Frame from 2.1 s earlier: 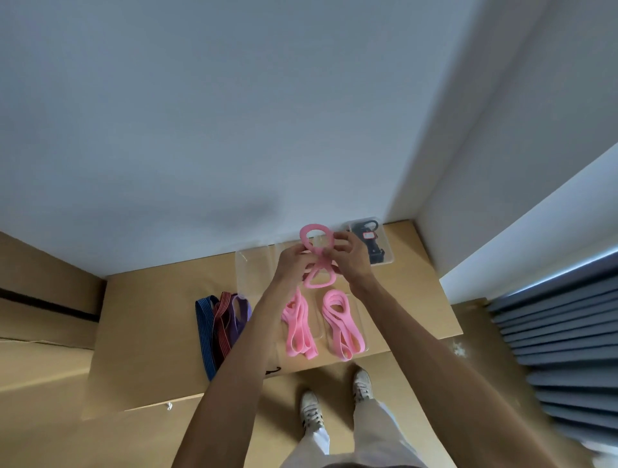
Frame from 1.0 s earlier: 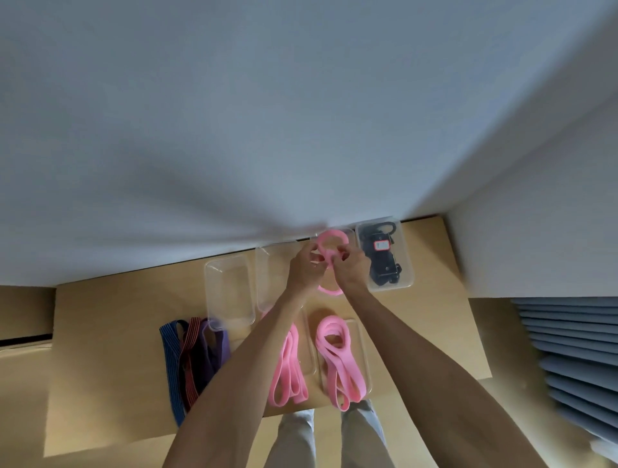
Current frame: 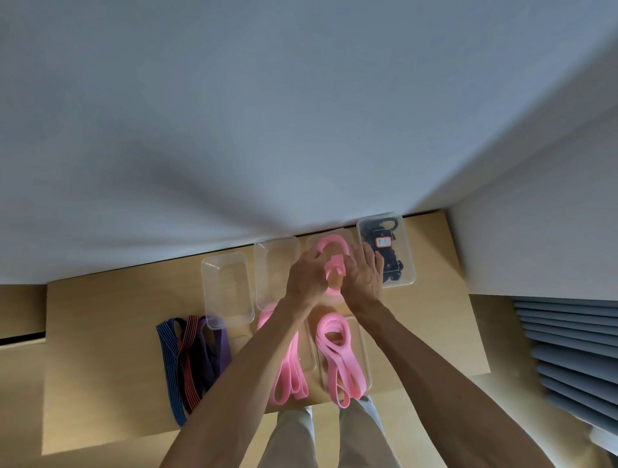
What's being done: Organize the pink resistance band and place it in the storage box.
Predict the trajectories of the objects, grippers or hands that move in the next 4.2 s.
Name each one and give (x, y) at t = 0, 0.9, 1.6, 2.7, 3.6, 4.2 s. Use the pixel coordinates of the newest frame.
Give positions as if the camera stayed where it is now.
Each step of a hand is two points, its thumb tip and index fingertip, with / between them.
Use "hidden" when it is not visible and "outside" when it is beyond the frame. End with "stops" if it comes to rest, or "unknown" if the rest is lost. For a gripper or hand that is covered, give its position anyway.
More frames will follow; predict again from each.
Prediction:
pink figure-eight resistance band: (341, 358) (341, 358) (340, 356) (334, 338) (342, 330) (287, 323)
left hand: (324, 272)/(327, 260) (314, 287)/(321, 278) (327, 331)/(326, 331) (317, 350)/(332, 356) (267, 362)/(261, 347) (291, 330)/(290, 326)
right hand: (350, 276)/(347, 259) (344, 289)/(339, 279) (344, 333)/(353, 329) (361, 331)/(362, 317) (417, 321)/(392, 322) (325, 316)/(313, 343)

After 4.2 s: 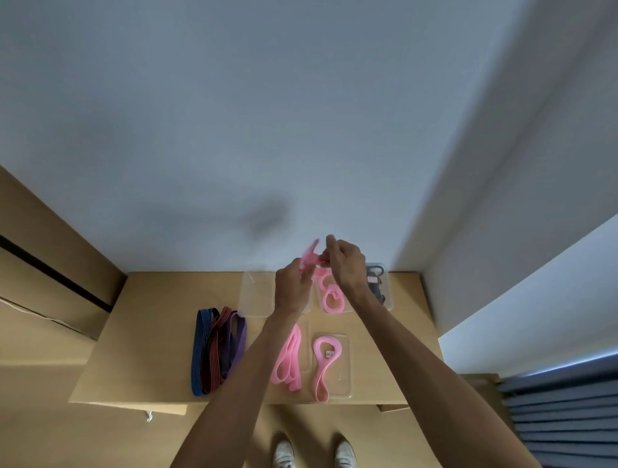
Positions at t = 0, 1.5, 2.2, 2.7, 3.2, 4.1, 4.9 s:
pink figure-eight resistance band: (312, 257) (306, 270) (318, 274) (306, 298) (319, 299) (333, 281) (332, 282)
left hand: (313, 262)/(311, 268) (304, 276)/(311, 271) (285, 277)/(292, 272) (308, 295)/(310, 288) (314, 291)/(316, 292) (327, 286)/(332, 284) (332, 299)/(332, 278)
right hand: (333, 240)/(325, 259) (304, 258)/(304, 267) (346, 269)/(337, 268) (316, 263)/(317, 266) (327, 296)/(332, 289) (341, 289)/(337, 283) (334, 293)/(335, 274)

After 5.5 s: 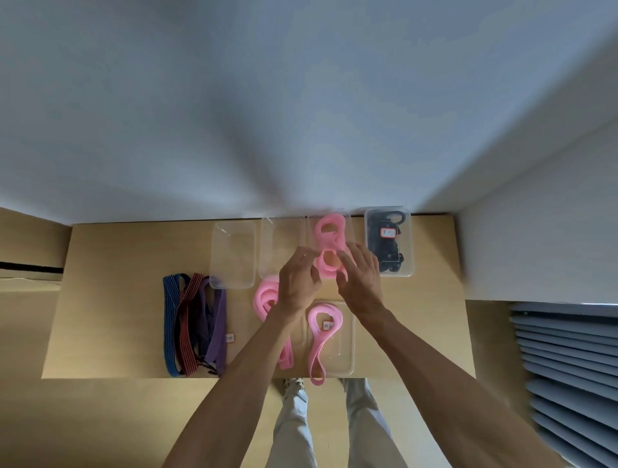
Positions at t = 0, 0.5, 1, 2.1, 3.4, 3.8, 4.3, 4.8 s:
pink figure-eight resistance band: (330, 244) (331, 241) (332, 238) (318, 275) stops
pink figure-eight resistance band: (320, 341) (320, 341) (320, 341) (321, 343) (285, 293) (272, 305) (256, 290) (262, 303)
left hand: (306, 269)/(319, 255) (331, 261)/(335, 230) (323, 255)/(332, 237) (316, 317)/(318, 309) (276, 274)/(277, 268) (250, 272)/(258, 278) (254, 273)/(258, 258) (270, 278)/(276, 268)
right hand: (348, 274)/(340, 255) (344, 267)/(340, 228) (333, 252)/(336, 223) (335, 327)/(340, 315) (290, 300)/(283, 297) (256, 343)/(290, 288) (268, 274)/(274, 274) (288, 287)/(272, 293)

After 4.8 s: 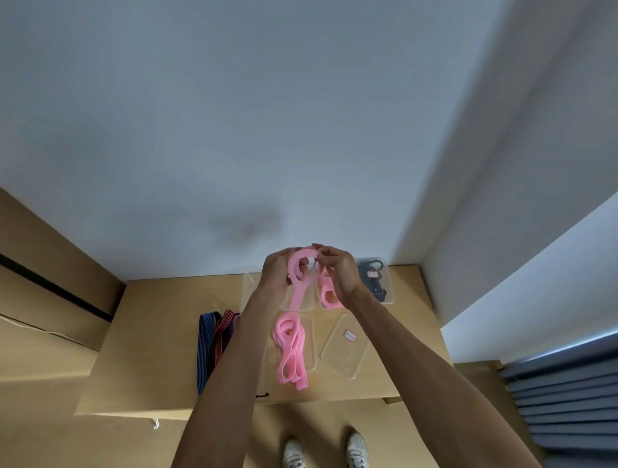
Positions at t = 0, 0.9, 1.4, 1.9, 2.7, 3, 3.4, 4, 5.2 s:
pink figure-eight resistance band: (302, 275) (307, 274) (315, 287) (308, 276) (310, 270) (312, 269) (309, 261) (312, 267) (325, 289)
left hand: (307, 260)/(309, 256) (291, 257)/(304, 254) (308, 264)/(311, 264) (280, 266)/(285, 259) (310, 256)/(308, 262) (313, 257)/(312, 260) (306, 271)/(314, 265) (294, 268)/(298, 261) (331, 283)/(325, 290)
right hand: (318, 263)/(311, 260) (317, 253)/(316, 260) (315, 262)/(321, 252) (319, 280)/(309, 289) (323, 268)/(330, 261) (314, 257)/(322, 256) (307, 257)/(305, 262) (323, 260)/(319, 267) (333, 280)/(337, 282)

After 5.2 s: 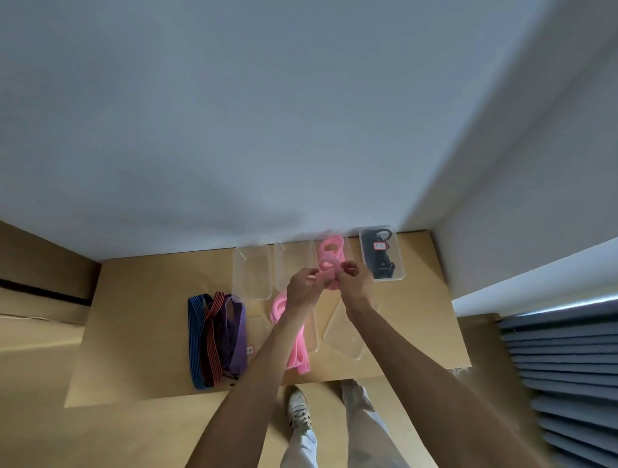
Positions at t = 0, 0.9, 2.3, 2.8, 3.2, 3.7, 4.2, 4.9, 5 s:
pink figure-eight resistance band: (327, 274) (333, 256) (332, 261) (333, 262) (339, 262) (334, 260) (329, 262) (327, 258) (326, 258)
left hand: (334, 268)/(327, 274) (323, 252)/(322, 248) (324, 269)/(322, 266) (318, 285)/(320, 278) (337, 251)/(337, 253) (327, 253)/(331, 244) (330, 256)/(326, 253) (317, 258)/(316, 250) (320, 260)/(320, 250)
right hand: (337, 263)/(341, 264) (340, 259)/(335, 252) (347, 273)/(342, 257) (351, 276)/(350, 269) (347, 265)/(347, 274) (350, 272)/(346, 267) (338, 270)/(339, 265) (338, 258)/(336, 244) (333, 260)/(331, 244)

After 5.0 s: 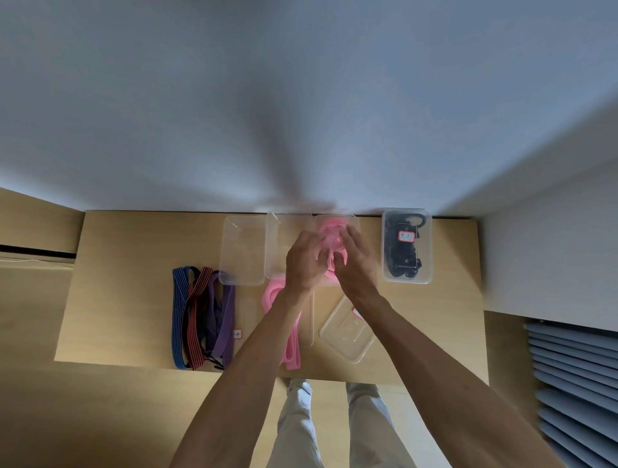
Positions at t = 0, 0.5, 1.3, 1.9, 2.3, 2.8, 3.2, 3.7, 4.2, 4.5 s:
clear plastic lid with label: (351, 328) (351, 328) (352, 329) (358, 298) (343, 255) (336, 250) (335, 251) (345, 252) (340, 251) (336, 247)
left hand: (325, 250)/(327, 236) (315, 252)/(321, 241) (334, 319)/(334, 319) (329, 284)/(332, 288) (316, 251)/(318, 252) (307, 242)/(309, 245) (311, 241)/(312, 245) (319, 241)/(320, 247) (314, 240)/(316, 243) (308, 239)/(311, 237)
right hand: (341, 252)/(343, 231) (354, 257)/(348, 237) (375, 325)/(385, 314) (385, 293)/(391, 275) (366, 242)/(369, 223) (363, 238)/(360, 226) (361, 243)/(363, 230) (379, 243)/(372, 232) (371, 245)/(367, 235) (368, 234)/(360, 228)

